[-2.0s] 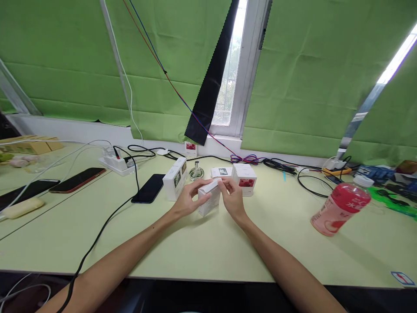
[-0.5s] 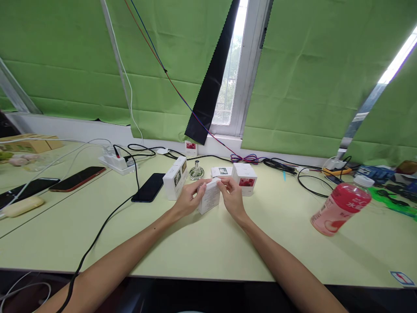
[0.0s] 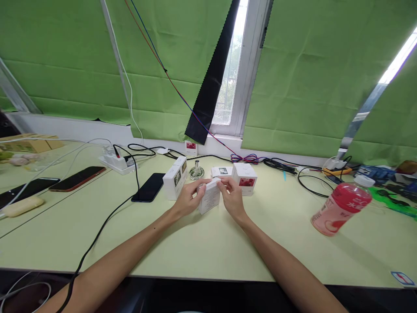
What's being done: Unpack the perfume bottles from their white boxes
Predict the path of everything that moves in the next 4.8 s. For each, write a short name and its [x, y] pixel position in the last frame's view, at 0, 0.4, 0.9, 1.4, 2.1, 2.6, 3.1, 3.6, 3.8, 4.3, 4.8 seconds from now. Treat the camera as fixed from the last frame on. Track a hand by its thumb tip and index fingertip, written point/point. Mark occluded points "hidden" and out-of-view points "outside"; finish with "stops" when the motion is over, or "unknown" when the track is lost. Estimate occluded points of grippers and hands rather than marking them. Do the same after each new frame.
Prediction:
right hand: [219, 182]/[217, 184] [219, 182]/[217, 182] [221, 180]/[217, 184] [221, 180]/[217, 183] [220, 181]/[216, 183] [220, 181]/[216, 183] [220, 181]/[217, 183] [220, 180]/[215, 183] [222, 180]/[217, 184] [217, 184]/[214, 175] [211, 192]/[214, 176]

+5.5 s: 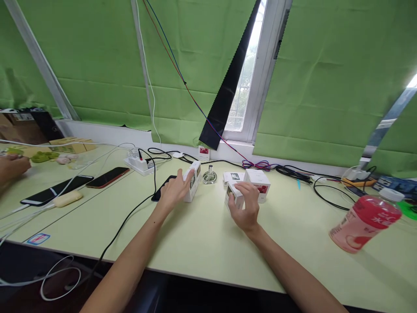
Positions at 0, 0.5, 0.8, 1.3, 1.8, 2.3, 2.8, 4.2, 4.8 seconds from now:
white perfume box with yellow-brown picture: [235, 197] [234, 197] [233, 196] [233, 196] [233, 194] [235, 196] [253, 202] [262, 196] [262, 196]
left hand: [192, 171]/[184, 173] [195, 194]/[178, 185] [195, 195]/[180, 188] [205, 192]/[207, 191] [220, 218]/[219, 224] stops
right hand: [233, 195]/[233, 187] [231, 197]/[229, 195] [230, 197]/[228, 198] [235, 193]/[232, 188] [233, 194]/[233, 182] [236, 195]/[235, 183] [262, 198]/[254, 190] [231, 189]/[226, 182] [229, 181]/[230, 178]

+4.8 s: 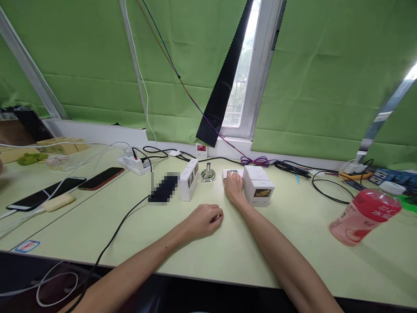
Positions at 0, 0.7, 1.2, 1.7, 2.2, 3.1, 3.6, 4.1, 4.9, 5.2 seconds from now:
white perfume box with green picture: [233, 175] [232, 175] [229, 179] [226, 185] [217, 193] [220, 199] [221, 201] [215, 200] [212, 206] [214, 211]
left hand: [220, 218]/[219, 224] [220, 218]/[219, 224] [222, 217]/[221, 224] [221, 212]/[220, 218] [214, 196]/[209, 183] [220, 203]/[209, 204] [221, 205]/[216, 205] [218, 206]/[211, 214] [221, 213]/[224, 199] [224, 221]/[231, 203]
right hand: [228, 179]/[228, 175] [229, 176]/[227, 178] [227, 181]/[224, 185] [229, 187]/[225, 190] [225, 191]/[223, 196] [229, 191]/[233, 197] [227, 193]/[230, 199] [224, 194]/[220, 200] stops

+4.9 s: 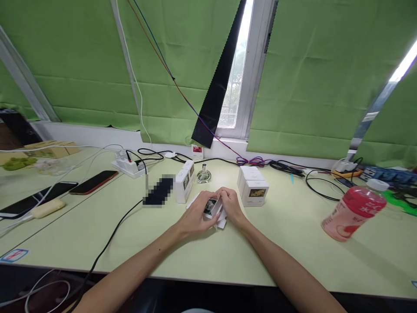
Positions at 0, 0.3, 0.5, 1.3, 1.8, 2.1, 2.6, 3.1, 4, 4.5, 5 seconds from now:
white perfume box with green picture: [207, 208] [210, 212] [210, 213] [207, 214] [204, 219] [204, 220] [204, 219] [205, 216] [209, 208] [211, 204] [209, 204]
round glass perfume bottle: [204, 176] [204, 176] [204, 176] [204, 176] [204, 176] [204, 176] [203, 175] [209, 179] [222, 188] stops
left hand: [216, 214]/[220, 200] [220, 222]/[226, 204] [219, 227]/[227, 206] [215, 223]/[218, 202] [214, 225]/[220, 211] [214, 225]/[219, 214] [216, 223]/[216, 215] [216, 218]/[215, 211] [219, 209]/[216, 202] [220, 207]/[219, 199] [217, 208]/[217, 197]
right hand: [221, 194]/[218, 200] [221, 194]/[219, 201] [221, 195]/[219, 202] [221, 193]/[216, 194] [214, 189]/[213, 179] [208, 183]/[208, 163] [205, 179]/[205, 163] [211, 181]/[211, 167] [222, 193]/[223, 176] [224, 192]/[225, 175] [225, 191]/[227, 175]

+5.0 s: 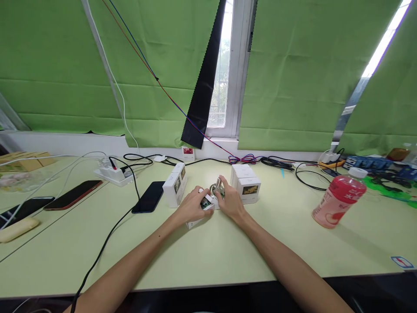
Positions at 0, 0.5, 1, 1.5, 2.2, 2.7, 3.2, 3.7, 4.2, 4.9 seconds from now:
left hand: [211, 210]/[211, 198] [211, 210]/[210, 198] [212, 208]/[210, 199] [213, 207]/[211, 198] [215, 207]/[211, 198] [214, 207]/[211, 197] [215, 205]/[212, 194] [207, 187]/[212, 188] [212, 213]/[211, 194] [214, 208]/[208, 195]
right hand: [218, 192]/[219, 176] [220, 187]/[226, 173] [220, 188]/[226, 176] [219, 189]/[225, 179] [218, 189]/[226, 180] [217, 191]/[223, 181] [216, 191]/[223, 182] [216, 191]/[223, 182] [215, 193]/[222, 184] [214, 194]/[223, 189]

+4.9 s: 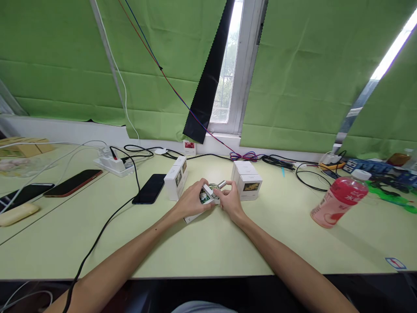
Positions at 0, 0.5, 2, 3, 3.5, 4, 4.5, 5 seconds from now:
right hand: [215, 190]/[224, 184] [214, 189]/[224, 185] [218, 185]/[222, 187] [214, 188]/[219, 190] [212, 189]/[217, 191] [211, 191]/[216, 193] stops

